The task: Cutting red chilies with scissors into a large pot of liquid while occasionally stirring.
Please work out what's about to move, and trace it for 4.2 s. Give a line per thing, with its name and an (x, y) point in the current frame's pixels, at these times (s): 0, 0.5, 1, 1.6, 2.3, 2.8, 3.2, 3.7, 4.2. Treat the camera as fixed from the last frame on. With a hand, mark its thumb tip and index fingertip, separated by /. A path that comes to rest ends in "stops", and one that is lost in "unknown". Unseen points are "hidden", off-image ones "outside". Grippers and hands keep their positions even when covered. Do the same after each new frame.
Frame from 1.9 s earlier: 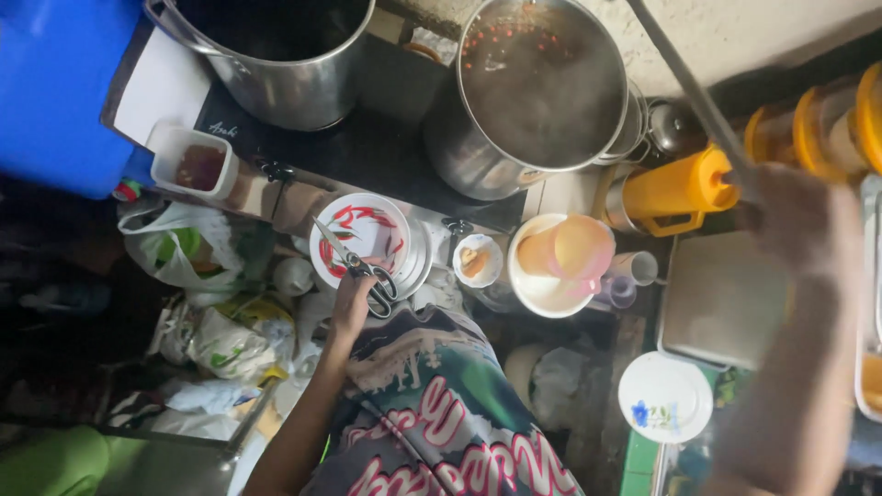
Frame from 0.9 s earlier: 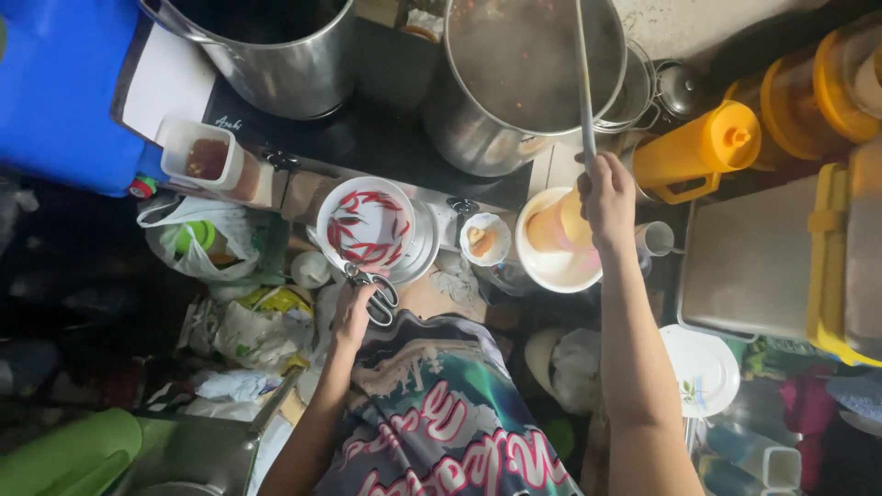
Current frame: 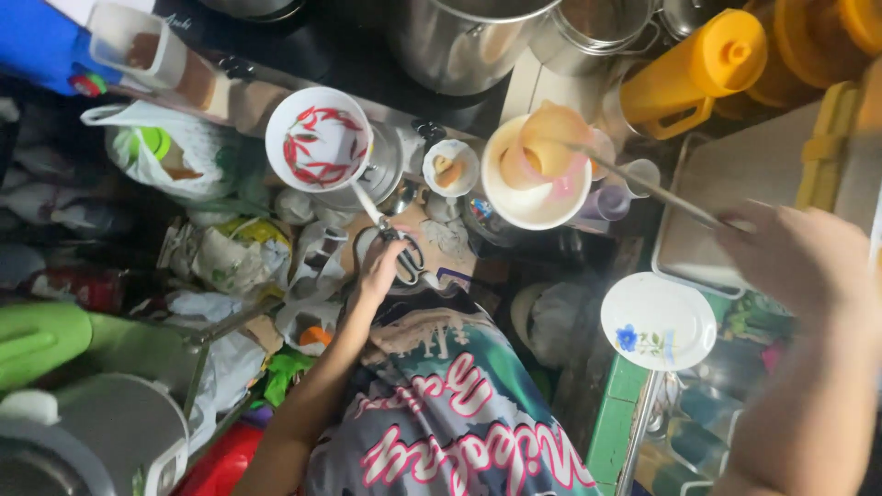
black-handled kitchen scissors: (389, 233) (409, 221) (421, 191) (428, 178) (408, 176) (374, 159) (396, 128) (460, 34) (470, 36)
long metal ladle: (648, 189) (585, 176) stops
single red chili: (390, 149) outside hidden hidden hidden (275, 62) (326, 23) outside outside
left hand: (401, 243)/(413, 238) (434, 223)/(437, 218) (423, 184)/(420, 195) (298, 146)/(289, 134) (303, 132)/(292, 122) (304, 109)/(294, 95) (340, 75)/(332, 61) outside outside
right hand: (725, 228)/(716, 227) (489, 252)/(486, 222) (421, 219)/(423, 180) (409, 202)/(426, 182) (393, 203)/(409, 179) (363, 186)/(371, 161) (398, 155)/(391, 137) (470, 64)/(455, 49) (484, 51)/(456, 62)

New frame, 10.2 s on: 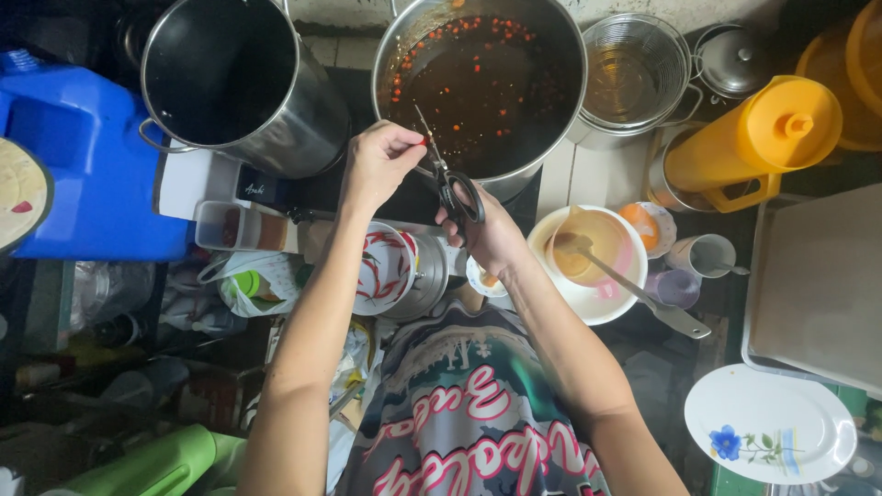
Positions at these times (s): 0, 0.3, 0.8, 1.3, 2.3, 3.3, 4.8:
black-handled kitchen scissors: (441, 171) (438, 173) (445, 176) (447, 173) (453, 172) (450, 169) (523, 86)
single red chili: (420, 142) (419, 142) (421, 143) (424, 143) (429, 138) (428, 139) (388, 185)
left hand: (420, 147)/(422, 139) (417, 147)/(418, 137) (414, 146)/(418, 136) (419, 148)/(422, 138) (414, 137)/(422, 135) (422, 139)/(428, 136) (382, 191)/(383, 189)
right hand: (454, 181)/(445, 196) (448, 194)/(442, 197) (463, 190)/(453, 201) (454, 194)/(449, 193) (453, 194)/(452, 194) (457, 185)/(451, 195) (506, 137)/(520, 84)

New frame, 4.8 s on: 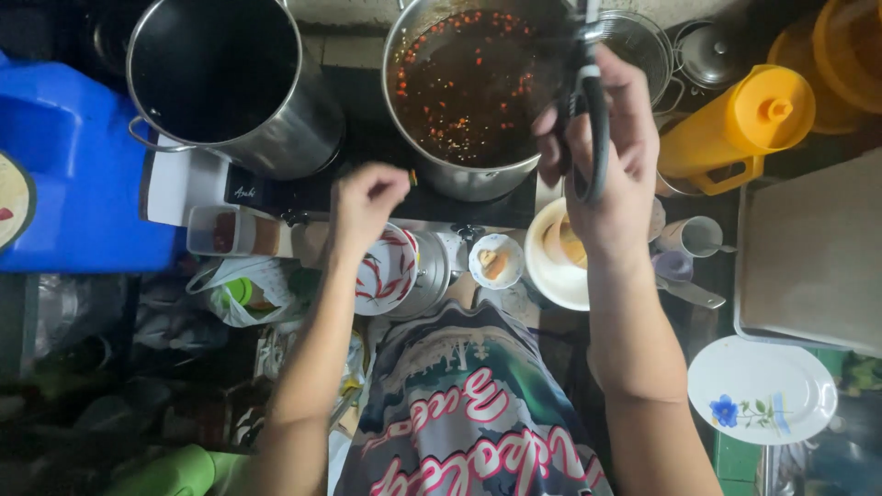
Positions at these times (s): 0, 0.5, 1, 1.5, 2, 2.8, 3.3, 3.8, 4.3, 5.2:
black-handled kitchen scissors: (587, 66) (530, 211) (678, 380) (693, 390) (587, 322) (494, 278) (505, 292) (508, 295) (440, 248) (470, 172)
bunch of red chilies: hidden hidden hidden hidden hidden hidden (347, 237) (350, 239) (358, 151) (439, 122)
left hand: (406, 184)/(408, 182) (444, 313)/(448, 309) (527, 317)/(530, 323) (534, 323)/(544, 313) (353, 278)/(355, 275) (356, 257)/(348, 254) (350, 259)/(348, 257) (351, 256)/(352, 254) (350, 152)/(342, 149) (432, 118)/(425, 113)
right hand: (573, 116)/(577, 66) (540, 238)/(541, 217) (682, 424)/(684, 385) (703, 434)/(696, 394) (602, 358)/(596, 326) (500, 313)/(500, 285) (512, 325)/(512, 297) (517, 327)/(514, 298) (443, 274)/(445, 249) (473, 197)/(471, 185)

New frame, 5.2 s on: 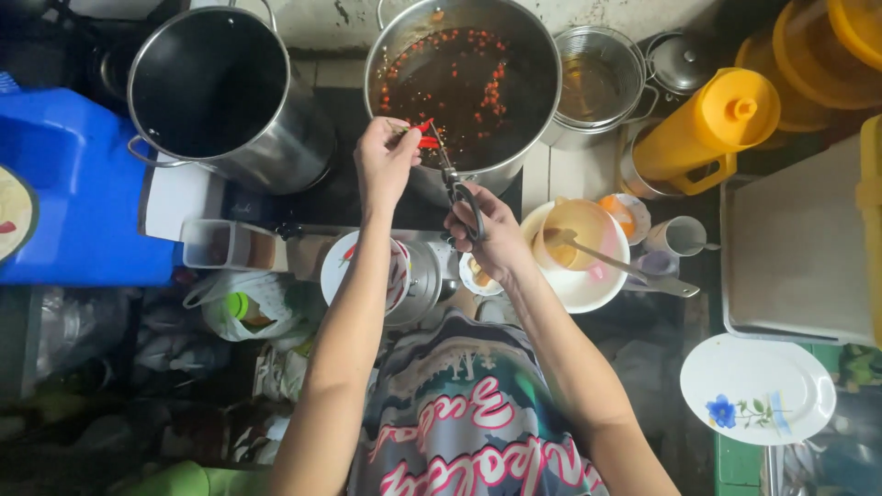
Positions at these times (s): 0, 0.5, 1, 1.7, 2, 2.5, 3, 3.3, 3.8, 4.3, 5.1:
black-handled kitchen scissors: (452, 180) (454, 172) (456, 171) (448, 167) (442, 167) (439, 165) (442, 166) (447, 162) (442, 160) (450, 166) (445, 157)
right hand: (455, 203)/(455, 193) (463, 190)/(458, 188) (471, 187)/(458, 190) (459, 181)/(449, 186) (452, 186)/(450, 189) (444, 183)/(440, 187) (451, 181)/(446, 185) (457, 178)/(446, 182) (449, 179)/(443, 178) (458, 182)/(446, 181) (449, 174)/(442, 177)

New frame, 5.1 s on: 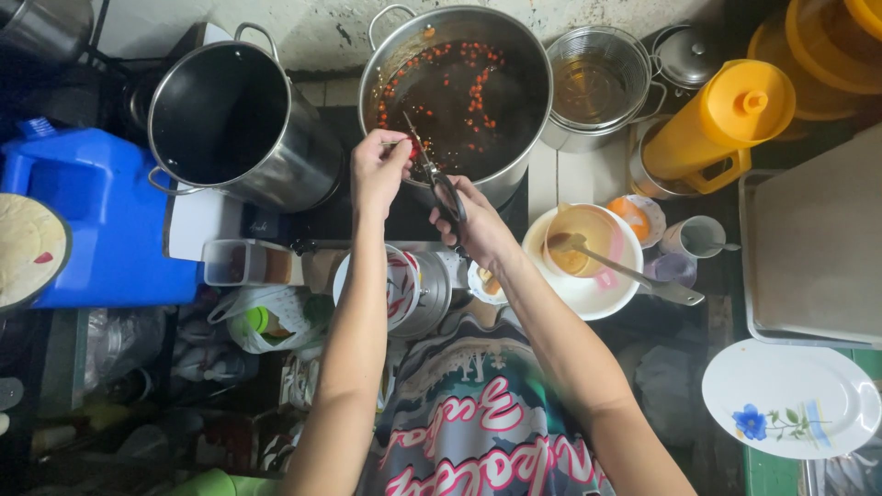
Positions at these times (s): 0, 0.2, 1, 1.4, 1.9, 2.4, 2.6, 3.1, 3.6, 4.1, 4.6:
right hand: (436, 188)/(432, 190) (433, 192)/(432, 192) (444, 189)/(440, 194) (438, 186)/(436, 190) (448, 180)/(444, 189) (452, 178)/(444, 188) (449, 179)/(441, 187) (448, 192)/(443, 190) (438, 192)/(437, 186) (442, 194)/(442, 188) (444, 186)/(442, 188)

